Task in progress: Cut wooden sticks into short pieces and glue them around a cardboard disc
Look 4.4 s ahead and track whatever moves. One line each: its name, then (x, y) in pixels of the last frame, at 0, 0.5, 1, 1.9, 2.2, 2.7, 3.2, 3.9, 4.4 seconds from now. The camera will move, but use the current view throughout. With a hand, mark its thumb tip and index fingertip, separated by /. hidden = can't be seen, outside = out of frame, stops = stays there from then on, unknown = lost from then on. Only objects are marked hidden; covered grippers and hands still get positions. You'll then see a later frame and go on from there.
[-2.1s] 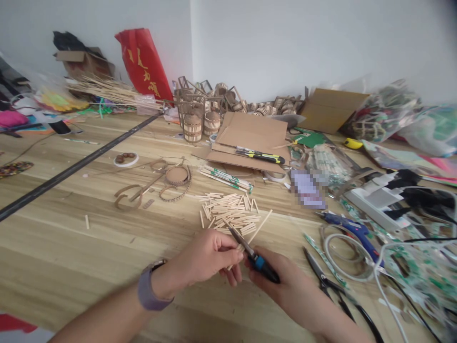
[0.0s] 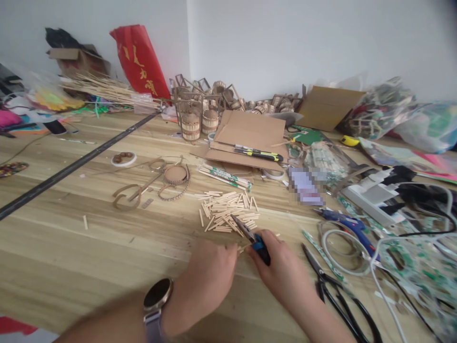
blue and black needle-nose pliers: (256, 241) (275, 252) (252, 255) (248, 247) (266, 241) (258, 251) stops
small bunch of wooden sticks: (241, 250) (242, 257) (235, 252) (237, 242) (225, 228) (234, 238) (239, 242) (245, 242) (242, 240)
left hand: (233, 253)/(232, 266) (245, 254)/(235, 271) (255, 249)/(248, 263) (253, 243)/(251, 249) (234, 227)/(234, 241) (243, 239)/(238, 260) (245, 245)/(242, 268) (245, 247)/(233, 272) (252, 240)/(246, 260)
right hand: (251, 247)/(251, 245) (258, 251)/(261, 258) (251, 260)/(244, 249) (237, 254)/(242, 227) (252, 251)/(254, 250) (249, 262)/(244, 260) (245, 263)/(240, 262) (245, 264)/(243, 264) (242, 262)/(241, 264)

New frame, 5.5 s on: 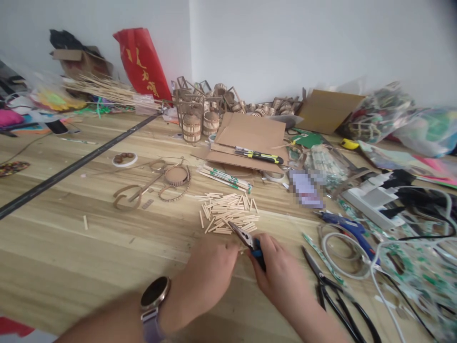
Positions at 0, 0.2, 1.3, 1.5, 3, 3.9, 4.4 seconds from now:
blue and black needle-nose pliers: (255, 249) (252, 247) (264, 247) (264, 246) (258, 241) (249, 248) (269, 237)
small bunch of wooden sticks: (243, 252) (240, 252) (239, 250) (240, 248) (217, 224) (205, 212) (224, 229)
left hand: (233, 253)/(242, 261) (228, 254)/(233, 261) (257, 250)/(252, 262) (254, 244)/(251, 254) (227, 215)/(228, 226) (215, 204)/(216, 215) (237, 224)/(236, 235)
right hand: (253, 249)/(252, 251) (250, 247)/(251, 251) (250, 247)/(249, 235) (252, 243)/(251, 233) (256, 246)/(250, 236) (263, 252)/(253, 250) (263, 248)/(259, 244)

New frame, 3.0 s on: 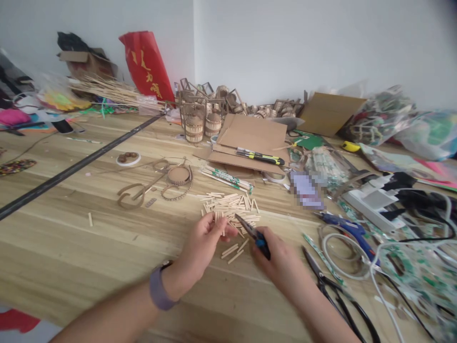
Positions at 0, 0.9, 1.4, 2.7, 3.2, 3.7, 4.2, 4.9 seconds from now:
blue and black needle-nose pliers: (258, 239) (249, 247) (270, 235) (263, 244) (268, 235) (283, 208) (276, 197) (282, 204)
small bunch of wooden sticks: (218, 222) (207, 210) (226, 227) (225, 227) (226, 218) hidden hidden hidden
pile of short wooden stick pieces: (231, 212) (231, 212) (231, 212) (231, 212) (231, 212) (231, 212) (229, 215) (228, 223)
left hand: (229, 214)/(230, 225) (217, 203)/(217, 214) (238, 222)/(237, 233) (234, 226)/(233, 238) (236, 237)/(236, 220) (247, 277)/(253, 239) (226, 250)/(224, 207) (231, 219)/(233, 199)
right hand: (256, 245)/(250, 235) (263, 251)/(254, 250) (264, 247)/(259, 243) (248, 250)/(251, 236) (262, 238)/(260, 226) (279, 210)/(282, 208) (271, 201)/(271, 194) (236, 212)/(231, 198)

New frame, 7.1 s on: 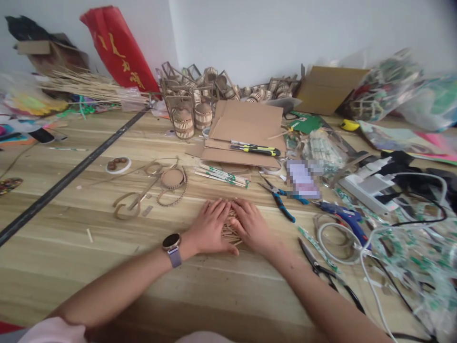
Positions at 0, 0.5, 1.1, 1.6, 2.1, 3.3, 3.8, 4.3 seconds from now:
pile of short wooden stick pieces: (229, 229) (232, 260) (250, 263) (256, 269) stops
white power cable: (361, 256) (361, 256) (361, 256) (365, 260) (426, 296) (391, 274) stops
heap of green and clear plastic wrappers: (414, 259) (414, 259) (414, 259) (414, 259) (414, 259) (440, 258) outside (441, 248)
left hand: (241, 258)/(231, 205) (236, 284)/(233, 240) (241, 304)/(243, 244) (243, 299)/(247, 244) (241, 292)/(246, 244) (236, 280)/(240, 243) (235, 281)/(239, 242) (231, 281)/(236, 241)
right hand: (229, 219)/(228, 204) (226, 264)/(224, 238) (265, 236)/(257, 234) (360, 249)/(384, 273) (443, 299)/(447, 304) (394, 244)/(400, 252) outside (433, 224)/(451, 225)

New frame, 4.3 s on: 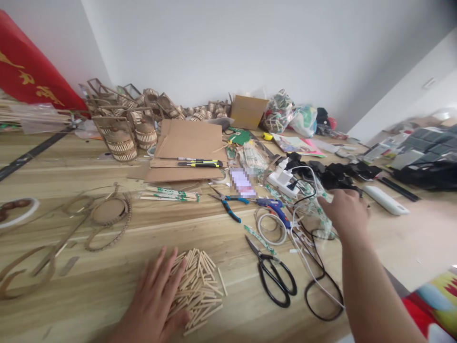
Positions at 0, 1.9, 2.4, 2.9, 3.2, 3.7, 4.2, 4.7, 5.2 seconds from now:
white power cable: (294, 236) (294, 236) (294, 236) (293, 229) (294, 249) (279, 225) stops
heap of green and clear plastic wrappers: (319, 212) (302, 216) stops
blue hot glue gun: (273, 207) (295, 206) (285, 197) (232, 208) (231, 216) (230, 235) (235, 231) (231, 229) (238, 225)
thick brown cardboard disc: (109, 212) (109, 212) (109, 212) (109, 212) (109, 212) (109, 212) (109, 212) (114, 210) (141, 213)
left hand: (189, 308)/(187, 261) (196, 313)/(201, 276) (270, 263)/(270, 258) (253, 215)/(255, 215) (255, 227)/(255, 226) (254, 258)/(256, 252) (256, 293)/(257, 299) (113, 226)/(126, 197) (153, 226)/(151, 200)
right hand: (313, 198)/(320, 195) (305, 210)/(308, 218) (289, 214)/(287, 206) (290, 239)/(286, 234) (296, 248)/(306, 266) (313, 251)/(321, 265) (231, 240)/(230, 242) (226, 233)/(224, 238) (231, 232)/(228, 236)

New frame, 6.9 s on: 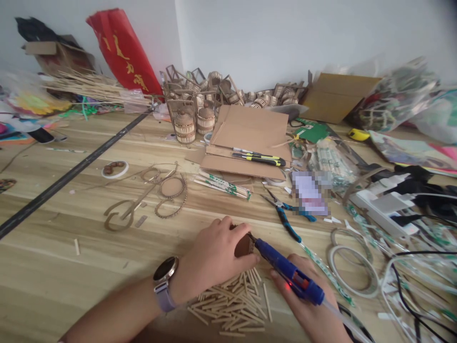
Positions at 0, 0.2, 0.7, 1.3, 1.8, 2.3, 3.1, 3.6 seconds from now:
blue hot glue gun: (289, 272) (290, 274) (292, 276) (290, 278) (288, 278) (317, 263) (301, 265) (305, 265)
thick brown cardboard disc: (244, 247) (244, 246) (244, 247) (243, 246) (243, 246) (249, 254) (255, 259) (261, 269)
left hand: (256, 259)/(250, 235) (256, 260)/(250, 235) (256, 259)/(251, 234) (257, 257)/(247, 237) (256, 257)/(246, 237) (265, 271)/(259, 243) (272, 272)/(263, 250) (284, 307)/(273, 251)
right hand: (271, 270)/(284, 283) (272, 270)/(285, 285) (271, 272)/(285, 288) (271, 275)/(283, 287) (270, 274)/(283, 287) (289, 266)/(282, 256) (270, 274)/(273, 262) (272, 277)/(276, 264)

